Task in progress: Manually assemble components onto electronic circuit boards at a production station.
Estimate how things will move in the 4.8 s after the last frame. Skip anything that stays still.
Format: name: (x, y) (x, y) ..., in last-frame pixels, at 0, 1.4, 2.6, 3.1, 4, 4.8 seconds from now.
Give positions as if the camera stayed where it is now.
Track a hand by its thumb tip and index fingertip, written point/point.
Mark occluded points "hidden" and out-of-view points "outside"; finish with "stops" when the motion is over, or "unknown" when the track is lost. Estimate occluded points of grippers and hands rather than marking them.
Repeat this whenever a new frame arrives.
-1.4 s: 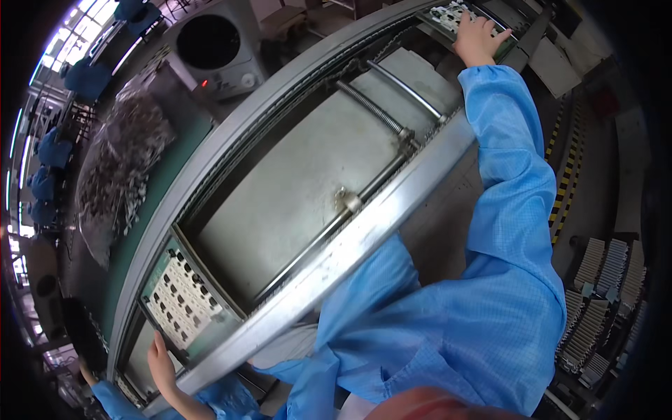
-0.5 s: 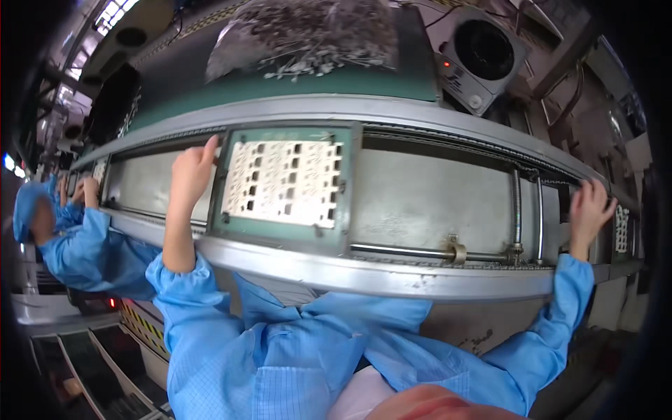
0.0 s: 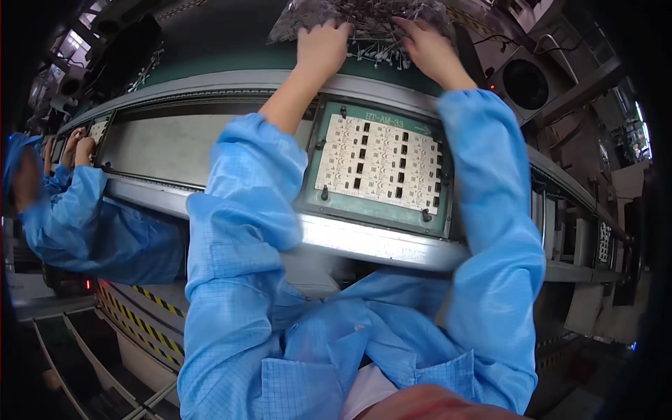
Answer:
left hand: (342, 44)/(345, 31) (336, 111)/(334, 105) (330, 123)/(334, 120) (325, 121)/(332, 118) (345, 46)/(346, 45) (328, 101)/(335, 91)
right hand: (403, 39)/(394, 19) (405, 109)/(413, 103) (399, 118)/(402, 113) (397, 115)/(398, 111) (378, 131)/(382, 130) (394, 116)/(387, 113)

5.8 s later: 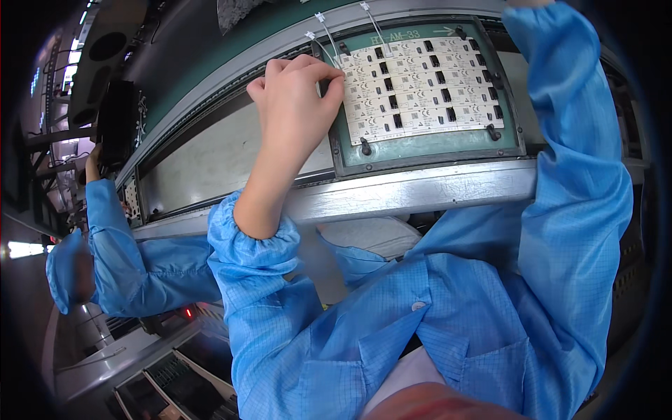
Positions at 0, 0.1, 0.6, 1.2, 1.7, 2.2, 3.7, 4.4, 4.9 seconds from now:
white wire with connector: (324, 51) (337, 44) (333, 50) (346, 50) stops
white wire with connector: hidden hidden hidden hidden (432, 8) (441, 5) (441, 18) hidden hidden
white wire with connector: hidden hidden hidden hidden hidden hidden outside outside (301, 29)
left hand: (342, 80)/(341, 77) (345, 82)/(344, 77) (332, 91)/(337, 78) (346, 83)/(343, 76) outside outside (339, 15)/(356, 15) (357, 30)/(354, 21) (369, 40)/(361, 33)

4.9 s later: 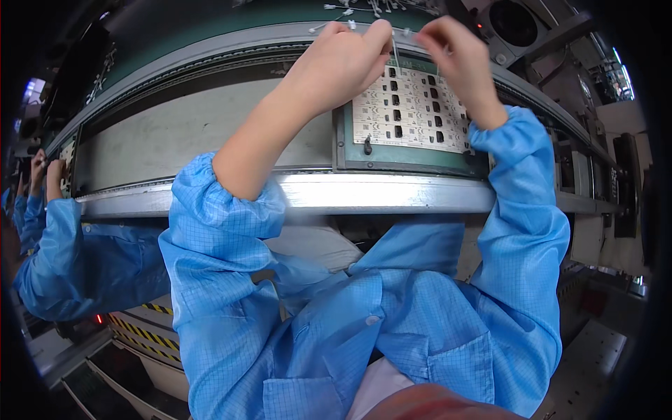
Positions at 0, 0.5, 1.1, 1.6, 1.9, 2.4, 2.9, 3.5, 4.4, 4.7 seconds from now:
white wire with connector: (328, 26) (365, 42) (363, 44) (365, 50) (366, 54) (360, 49) (374, 66) (372, 68) (369, 83) (369, 83)
white wire with connector: (403, 31) (403, 50) (401, 63) (399, 68) (399, 62) (404, 65) (409, 69) stops
white wire with connector: hidden hidden hidden hidden hidden hidden hidden hidden (467, 54) (450, 61)
left hand: (383, 58)/(379, 49) (359, 74)/(355, 68) (359, 79)/(361, 72) (371, 74)/(371, 68) (374, 90)/(377, 83) (361, 97)/(366, 86) (354, 99)/(355, 94) (351, 94)/(354, 89) (360, 9)/(362, 3) (359, 16)/(359, 14)
right hand: (420, 38)/(421, 27) (413, 76)/(408, 68) (407, 92)/(407, 87) (414, 93)/(409, 87) (423, 102)/(410, 92) (372, 40)/(367, 33) outside (489, 29)/(484, 22) (473, 68)/(472, 70) (459, 85)/(454, 80)

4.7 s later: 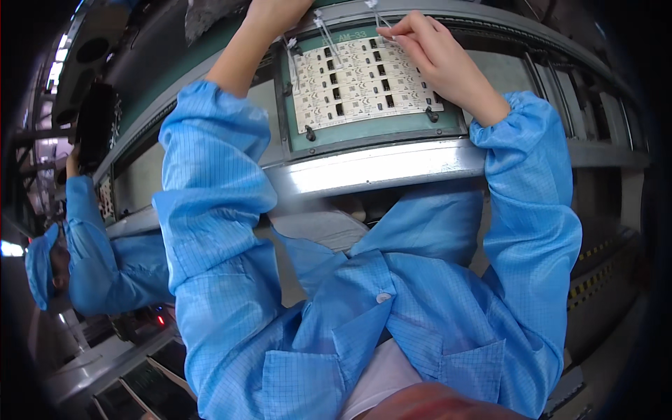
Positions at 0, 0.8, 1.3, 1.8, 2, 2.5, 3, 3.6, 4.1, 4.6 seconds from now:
white wire with connector: (381, 18) (382, 17) (380, 23) (380, 26) (383, 25) (393, 30) (390, 28) (388, 29) (392, 29) (386, 34)
left hand: (300, 8)/(299, 6) (324, 33)/(325, 27) (342, 69)/(345, 58) (293, 43)/(283, 38) (283, 38)/(275, 38) (291, 62)/(286, 58) (286, 72)/(281, 67) stops
right hand: (401, 39)/(396, 35) (398, 43)/(396, 35) (400, 44)/(400, 39) (406, 50)/(404, 43) (409, 50)/(406, 44) (428, 61)/(414, 53) (418, 53)/(415, 50) (416, 51)/(411, 48) (418, 53)/(415, 49) (421, 50)/(413, 43)

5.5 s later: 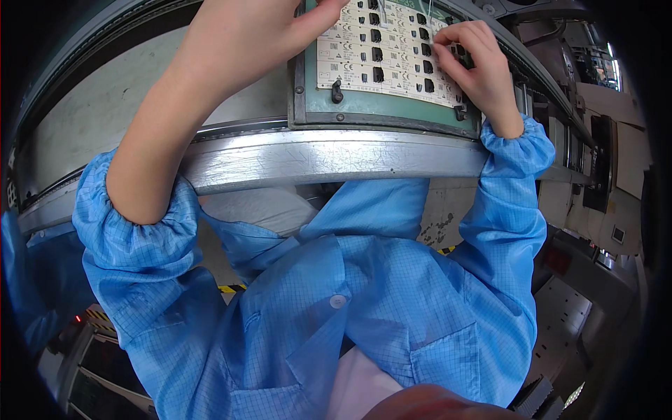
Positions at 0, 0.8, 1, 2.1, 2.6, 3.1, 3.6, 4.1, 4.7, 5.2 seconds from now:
white wire with connector: hidden hidden hidden outside (408, 3) (403, 7) (384, 8) stops
white wire with connector: hidden hidden hidden hidden hidden hidden (481, 19) (429, 18) (426, 24) (430, 24)
right hand: (438, 49)/(437, 39) (444, 42)/(441, 32) (440, 40)/(438, 32) outside outside (497, 12)/(493, 6) (481, 33)/(482, 21) (437, 52)/(438, 46) stops

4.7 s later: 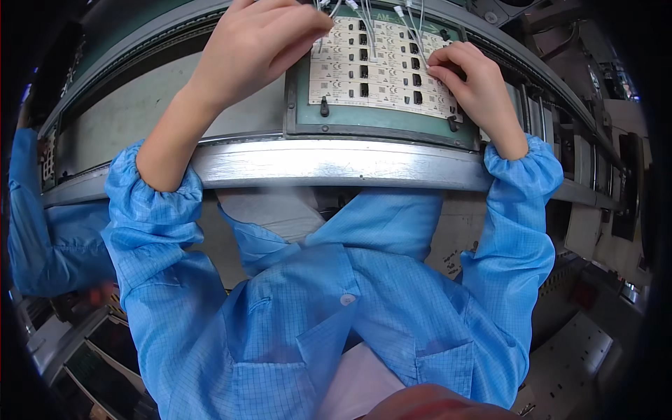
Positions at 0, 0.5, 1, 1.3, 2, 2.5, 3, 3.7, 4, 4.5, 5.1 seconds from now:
white wire with connector: (334, 9) hidden hidden hidden hidden (320, 27) (310, 37) (313, 46) stops
white wire with connector: hidden hidden hidden hidden hidden hidden hidden (491, 22) (501, 33) (485, 27) (424, 53)
left hand: (320, 32)/(320, 24) (318, 36)/(320, 28) (314, 46)/(317, 38) (320, 81)/(321, 71) (302, 81)/(302, 74) (301, 68)/(303, 63) (299, 75)/(302, 69) outside outside outside outside
right hand: (431, 66)/(431, 57) (435, 65)/(434, 58) (446, 86)/(428, 68) outside outside unknown

